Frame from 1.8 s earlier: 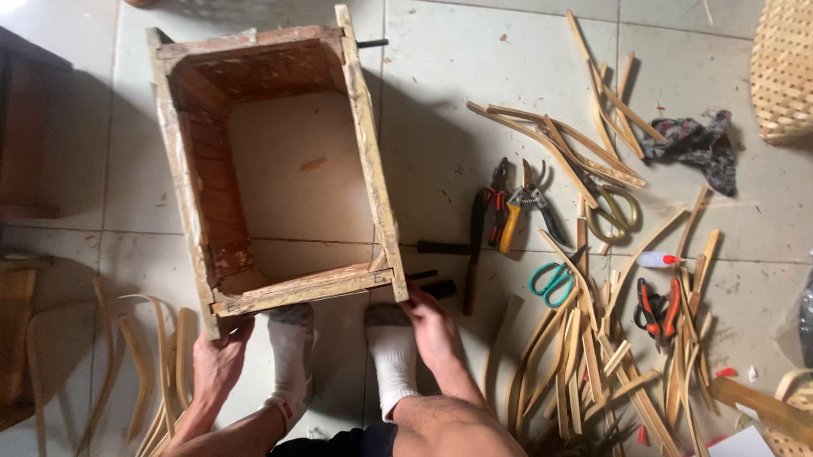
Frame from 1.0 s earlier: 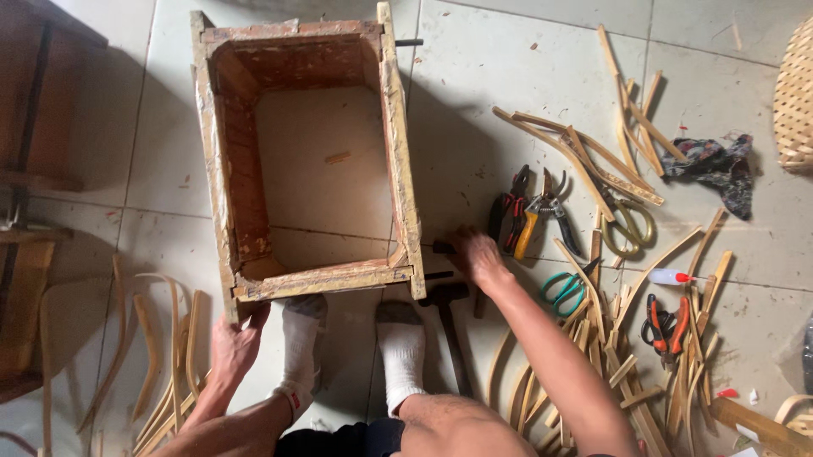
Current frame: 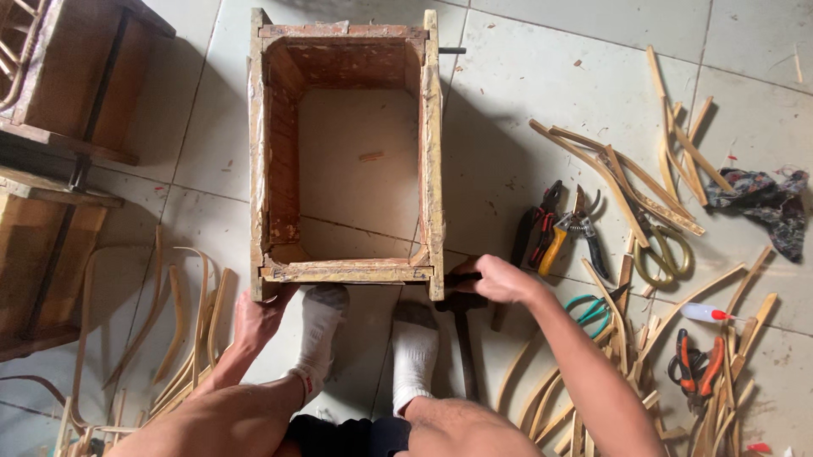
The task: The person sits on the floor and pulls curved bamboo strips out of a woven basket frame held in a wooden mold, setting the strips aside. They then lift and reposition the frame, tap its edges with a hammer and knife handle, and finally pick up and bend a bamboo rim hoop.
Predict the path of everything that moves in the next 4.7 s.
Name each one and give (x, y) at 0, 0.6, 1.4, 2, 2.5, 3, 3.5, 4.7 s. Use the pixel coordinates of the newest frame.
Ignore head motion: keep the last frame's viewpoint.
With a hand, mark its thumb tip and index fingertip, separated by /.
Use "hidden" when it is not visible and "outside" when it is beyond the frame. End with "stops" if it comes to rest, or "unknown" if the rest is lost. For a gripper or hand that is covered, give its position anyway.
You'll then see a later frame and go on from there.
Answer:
black tubular socket tool: (470, 278) (489, 284) (500, 281) (509, 278) (504, 93) (457, 69) (452, 76) (469, 100)
left hand: (294, 287)/(282, 293) (305, 279)/(296, 276) (308, 267)/(304, 258) (304, 301)/(299, 260) (226, 72)/(233, 84) (268, 46)/(270, 72) (268, 59)/(265, 63) (265, 20)/(278, 67)
right hand: (479, 287)/(468, 282) (481, 292)/(478, 270) (459, 276)/(467, 257) (513, 283)/(515, 267) (497, 108)/(509, 90) (451, 91)/(444, 83) (444, 79)/(453, 83) (464, 93)/(476, 101)

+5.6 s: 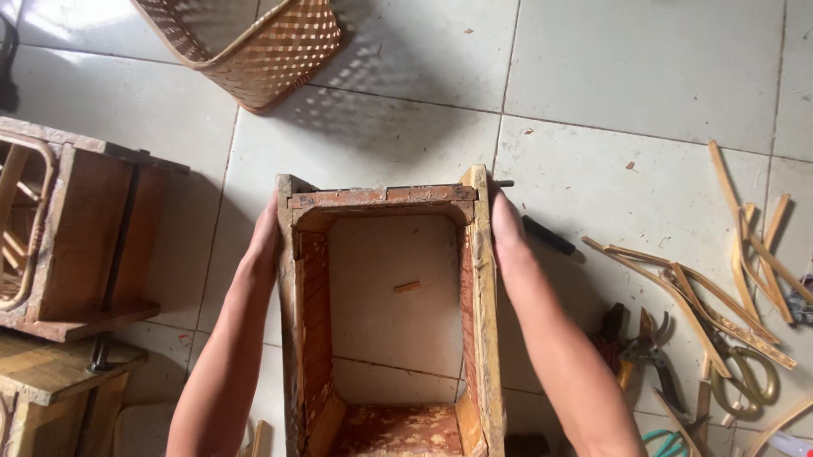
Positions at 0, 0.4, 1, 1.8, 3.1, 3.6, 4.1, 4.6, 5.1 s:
rectangular wooden mold: (391, 330) (371, 349) (394, 229) (403, 247) (365, 247) (357, 247) (385, 247) (404, 247) (430, 279)
black tubular socket tool: (547, 235) (547, 235) (547, 235) (547, 235) (550, 414) (496, 388) (506, 383) (589, 364) (599, 416)
left hand: (280, 184)/(307, 194) (131, 204)/(175, 181) (293, 385)/(303, 343) (335, 401)/(310, 357) (308, 402)/(304, 412) (302, 391)/(295, 393) (319, 387)/(317, 384) (337, 389)/(334, 375) (315, 308)/(315, 279)
right hand: (490, 182)/(474, 192) (568, 175)/(529, 164) (519, 373)/(515, 356) (534, 406)/(535, 394) (551, 416)/(544, 396) (499, 392)/(488, 386) (491, 382)/(492, 374) (592, 373)/(597, 368) (586, 403)/(583, 420)

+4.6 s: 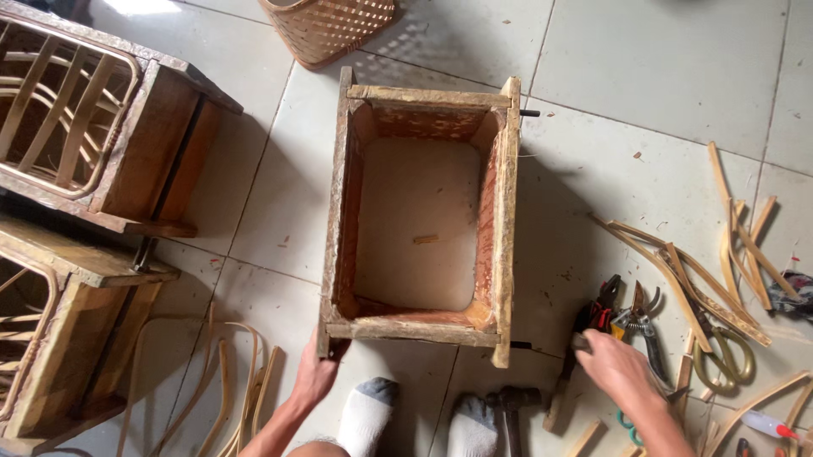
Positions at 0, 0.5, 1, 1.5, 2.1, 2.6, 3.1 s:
rectangular wooden mold: (423, 216) (451, 235) (438, 236) (421, 252) (424, 243) (424, 243) (413, 232)
black tubular socket tool: (583, 343) (591, 381) (516, 362) (560, 271) (599, 424) hidden hidden
left hand: (347, 338)/(342, 328) (345, 247)/(346, 223) (363, 152)/(343, 140) (319, 305)/(292, 286) (413, 271)/(429, 256) (383, 290)/(369, 257) (365, 341)/(352, 317)
right hand: (584, 355)/(588, 352) (578, 373)/(573, 392) (500, 358)/(500, 400) (537, 263)/(556, 248) (584, 417)/(602, 413) (565, 329)/(584, 312) (477, 332)/(466, 301)

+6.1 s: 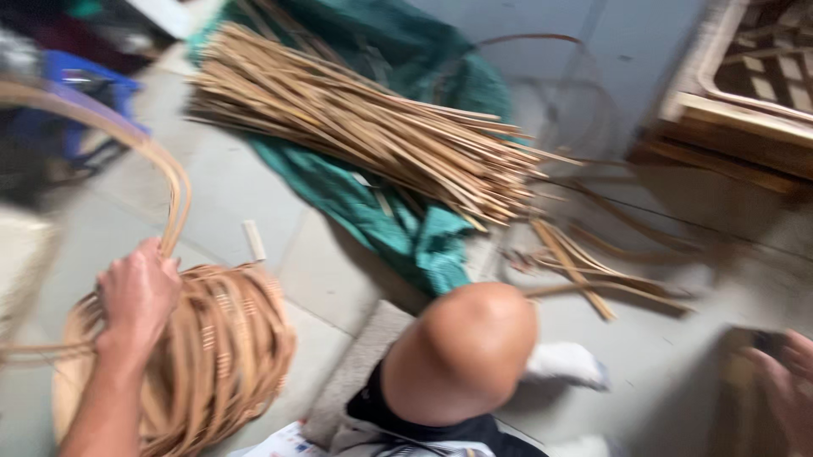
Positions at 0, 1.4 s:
rectangular wooden mold: (760, 400) outside
bunch of bamboo rim hoops: (89, 222) (646, 295)
left hand: (180, 265)/(176, 256) (599, 379)/(615, 385)
right hand: (748, 364)/(784, 348) (688, 414)/(700, 400)

